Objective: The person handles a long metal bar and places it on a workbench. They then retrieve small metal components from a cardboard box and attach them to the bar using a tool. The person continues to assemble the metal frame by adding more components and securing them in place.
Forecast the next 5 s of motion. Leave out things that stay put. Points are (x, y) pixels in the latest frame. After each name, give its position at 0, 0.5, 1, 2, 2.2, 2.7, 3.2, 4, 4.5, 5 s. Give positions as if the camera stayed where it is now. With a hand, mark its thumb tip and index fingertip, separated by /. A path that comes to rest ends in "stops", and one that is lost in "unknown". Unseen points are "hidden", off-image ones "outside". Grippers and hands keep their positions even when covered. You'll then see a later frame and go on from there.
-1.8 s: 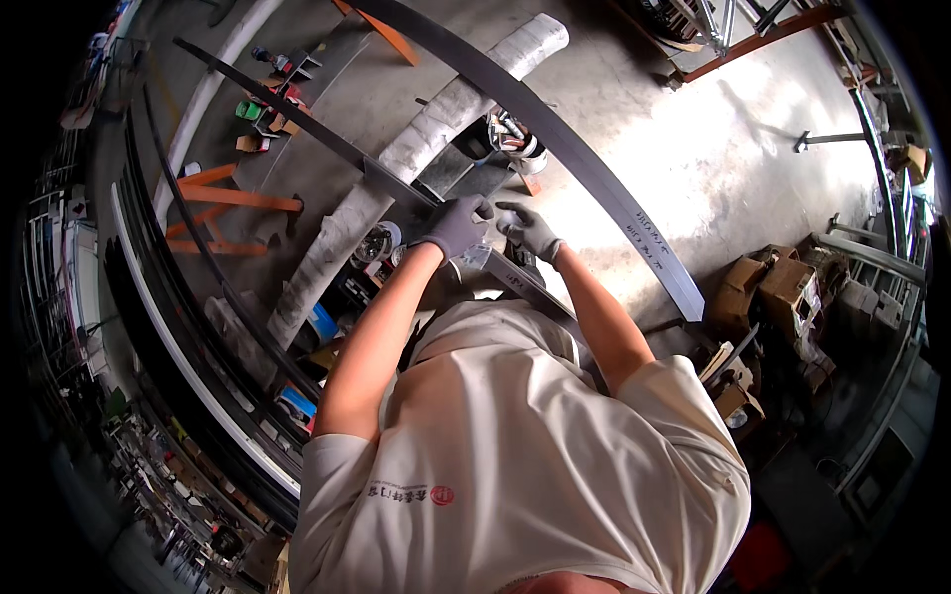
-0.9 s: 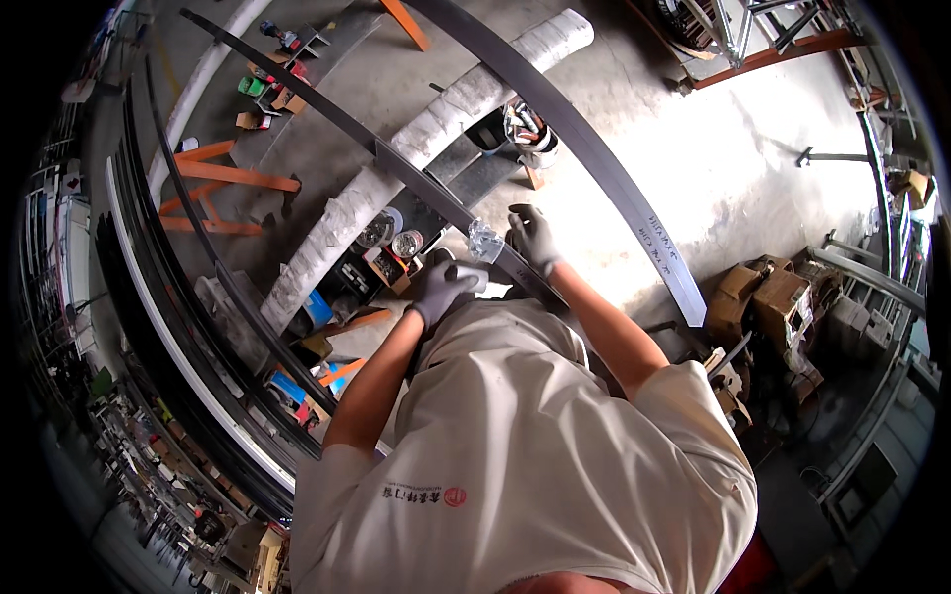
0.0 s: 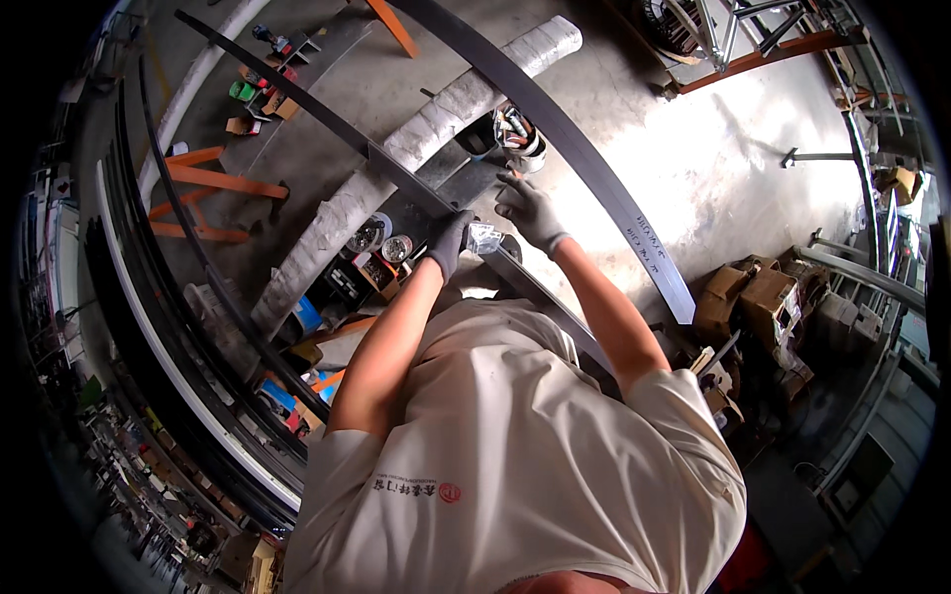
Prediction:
bundle of narrow dark metal bars with wrapped packet: (416, 189) (410, 192) (410, 191) (414, 185) (409, 188) (409, 196) (408, 193) (391, 186) (362, 168) (298, 172)
small roll of clear wrapping film: (443, 245) (444, 247) hidden hidden hidden (448, 258) (450, 272) (424, 277) (409, 281) (454, 302)
left hand: (469, 213)/(473, 219) (433, 221)/(458, 216) (456, 244)/(456, 233) (442, 196)/(443, 193) (415, 196)/(436, 192) (463, 246)/(466, 239) (454, 265)/(458, 262) (602, 333)/(615, 285) (393, 288)/(392, 279) (427, 332)/(430, 318)
right hand: (500, 212)/(497, 178) (466, 240)/(460, 212) (464, 240)/(454, 220) (508, 230)/(498, 212) (472, 246)/(462, 236) (476, 244)/(471, 236) (490, 280)/(493, 266) (500, 304)/(512, 280) (559, 338)/(576, 326) (469, 322)/(467, 311)

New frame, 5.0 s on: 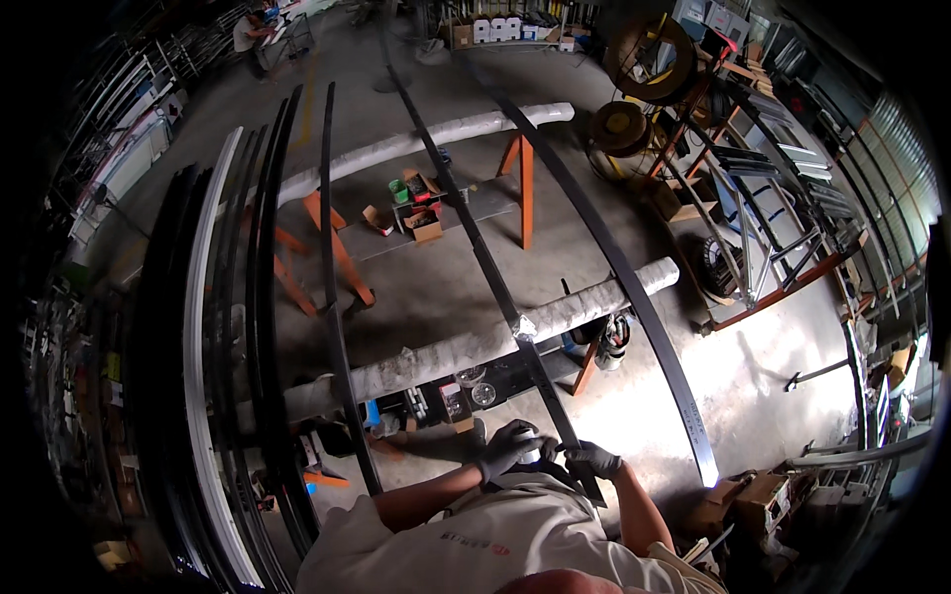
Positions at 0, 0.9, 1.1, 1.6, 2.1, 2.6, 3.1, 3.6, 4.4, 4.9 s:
bundle of narrow dark metal bars with wrapped packet: (498, 285) (449, 311) (432, 331) stops
shorter dark metal bar with handwriting: (703, 556) (703, 556) (703, 556) (703, 556) (703, 556) (703, 556) (641, 568) (635, 565) (634, 565) (691, 486)
small roll of clear wrapping film: (528, 448) (482, 544) (471, 556) (446, 592) outside outside outside outside hidden hidden
left hand: (534, 451)/(540, 441) (494, 554)/(490, 548) (500, 582)/(488, 567) outside (558, 587)/(568, 591) (525, 541)/(517, 531) (644, 514)/(638, 511) (636, 519)/(625, 520) (607, 586)/(596, 583) (579, 549)/(570, 546)
right hand: (564, 456)/(557, 450) (508, 490)/(510, 477) (465, 514)/(475, 497) (488, 588)/(496, 562) outside outside outside (664, 582)/(659, 586) (663, 576)/(667, 577) (713, 526)/(723, 517)

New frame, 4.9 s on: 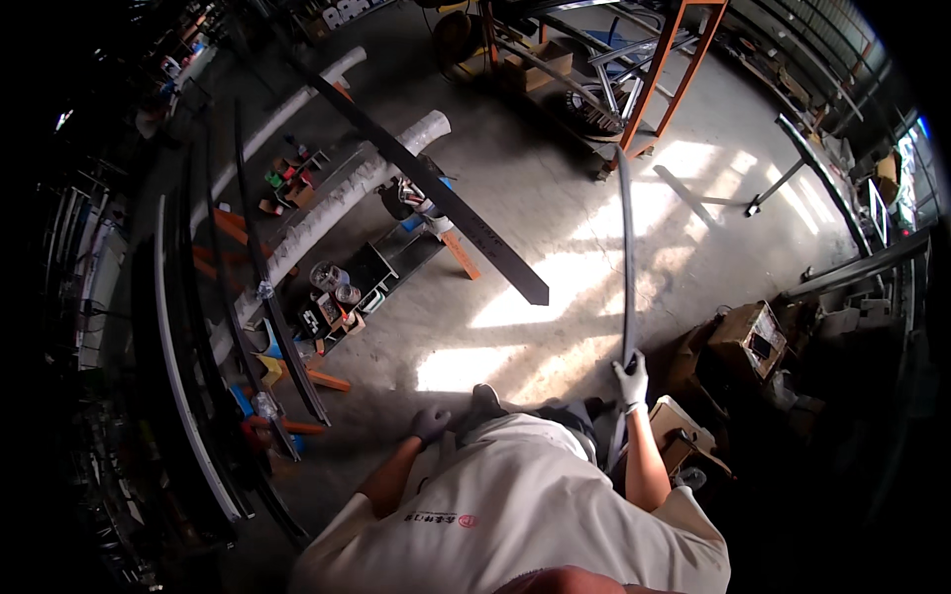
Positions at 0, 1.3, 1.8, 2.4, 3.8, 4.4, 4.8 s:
shorter dark metal bar with handwriting: (629, 334) (449, 103) (469, 181) (457, 205) (445, 220) (452, 234) (454, 234)
left hand: (449, 415)/(446, 415) (470, 131)/(469, 128) (417, 171)/(431, 163) (419, 178)/(432, 174) (414, 194)/(421, 194) (424, 211)/(427, 209) (423, 202)/(428, 198)
right hand: (616, 364)/(630, 351) (452, 167)/(470, 148) (527, 230)/(545, 194) (514, 264)/(523, 261) (500, 283)/(513, 273) (500, 291)/(514, 279) (497, 287)/(505, 281)

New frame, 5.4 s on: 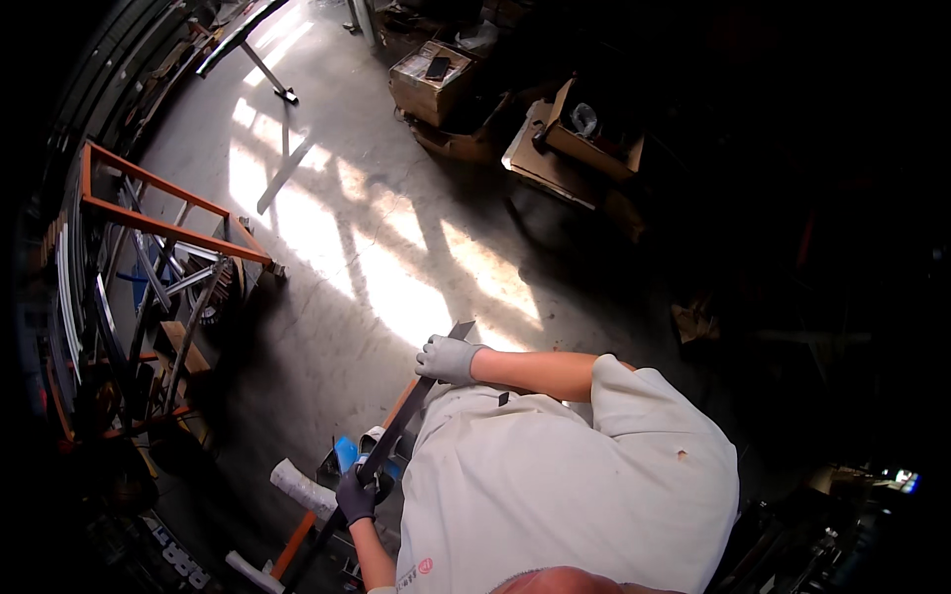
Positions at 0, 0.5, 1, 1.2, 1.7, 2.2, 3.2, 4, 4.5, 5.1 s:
long wide dark metal bar with handwriting: (352, 486) (364, 469) stops
shorter dark metal bar with handwriting: (394, 431) (413, 396) stops
small clear plastic bag: hidden hidden hidden hidden hidden (618, 85) (617, 88) (601, 105) (588, 148) (576, 168)
left hand: (372, 481)/(356, 464) (399, 417)/(388, 400) (506, 355)/(509, 350) (521, 303)/(519, 300) (562, 300)/(558, 303) (610, 118)/(599, 111) (626, 113)/(619, 111) (600, 125)/(597, 130) (593, 157)/(589, 164) (575, 172)/(568, 178)
right hand: (441, 379)/(430, 369) (508, 318)/(508, 298) (606, 247)/(610, 244) (626, 174)/(631, 170) (615, 140)/(621, 141) (622, 88)/(617, 78) (631, 96)/(621, 73) (614, 111)/(615, 110) (595, 146)/(593, 138) (608, 138)/(601, 137)

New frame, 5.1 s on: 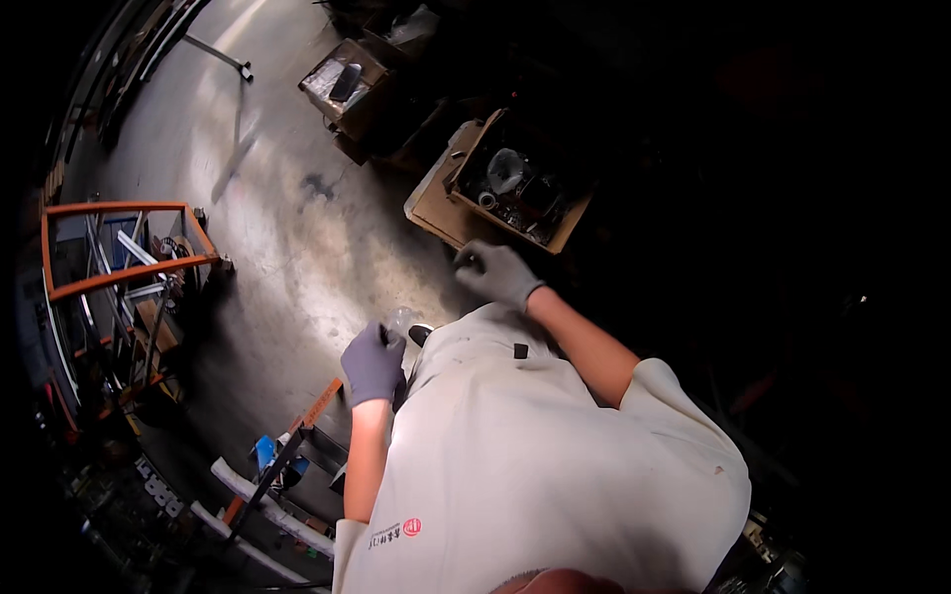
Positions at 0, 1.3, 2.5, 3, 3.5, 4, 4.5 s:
small clear plastic bag: (400, 322) (427, 239) (374, 287) (378, 280) stops
small silver metal component: hidden (515, 181) (375, 281) (367, 266) (381, 271) (386, 286) (384, 272)
left hand: (393, 333)/(384, 339) (411, 262)/(402, 271) (379, 292)/(376, 295) (373, 287)/(375, 290) (373, 284)/(375, 287) (373, 287)/(376, 287) (378, 291)/(376, 290)
right hand: (465, 272)/(465, 260) (518, 187)/(519, 181) (382, 285)/(383, 271) (375, 278)/(379, 263) (388, 272)/(390, 260) (397, 291)/(399, 286) (394, 277)/(405, 273)

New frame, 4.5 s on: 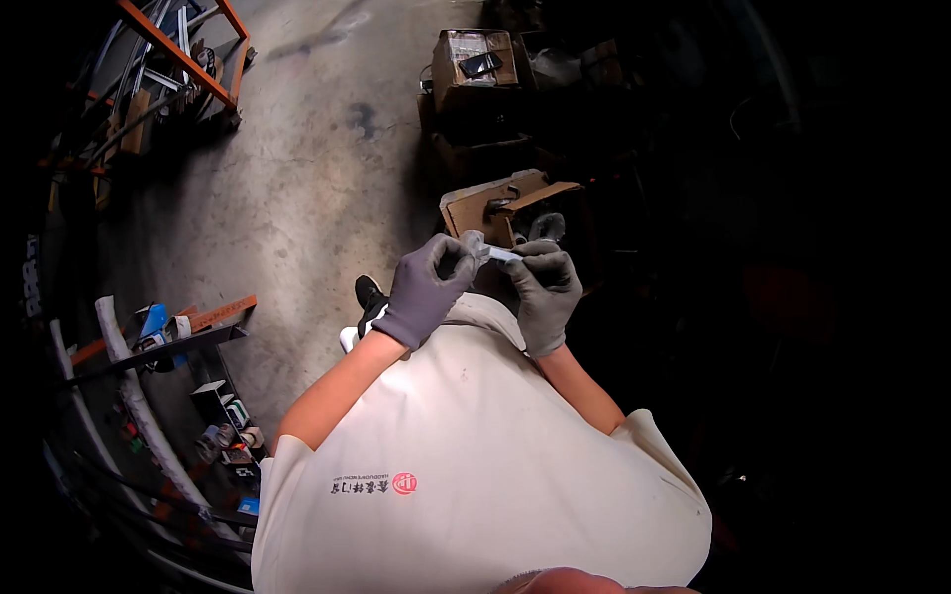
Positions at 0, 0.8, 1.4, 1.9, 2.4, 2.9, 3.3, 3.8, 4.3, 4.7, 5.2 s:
small clear plastic bag: (474, 249) (479, 246) (467, 231) (466, 236) (465, 245) (479, 255) (476, 253) (485, 270) (465, 275) (446, 283) (453, 291)
small silver metal component: (502, 254) (487, 250) (479, 241) (472, 234) (460, 241) (479, 251) (476, 252) hidden hidden hidden hidden
left hand: (469, 262)/(465, 259) (463, 257)/(458, 254) (456, 250)/(451, 241) (453, 254)/(452, 243) (452, 259)/(446, 252) (463, 267)/(456, 259) (464, 266)/(455, 260) (478, 269)/(465, 268) (461, 282)/(452, 281) (442, 302)/(433, 300) (439, 313)/(432, 297)
right hand: (509, 264)/(522, 267) (499, 261)/(516, 264) (486, 252)/(489, 240) (469, 246)/(487, 243) (491, 254)/(494, 236) (487, 260)/(498, 262) (489, 267)/(500, 268) (488, 274)/(493, 262) (541, 237)/(542, 235) (535, 231)/(534, 228) (535, 227)/(533, 226)

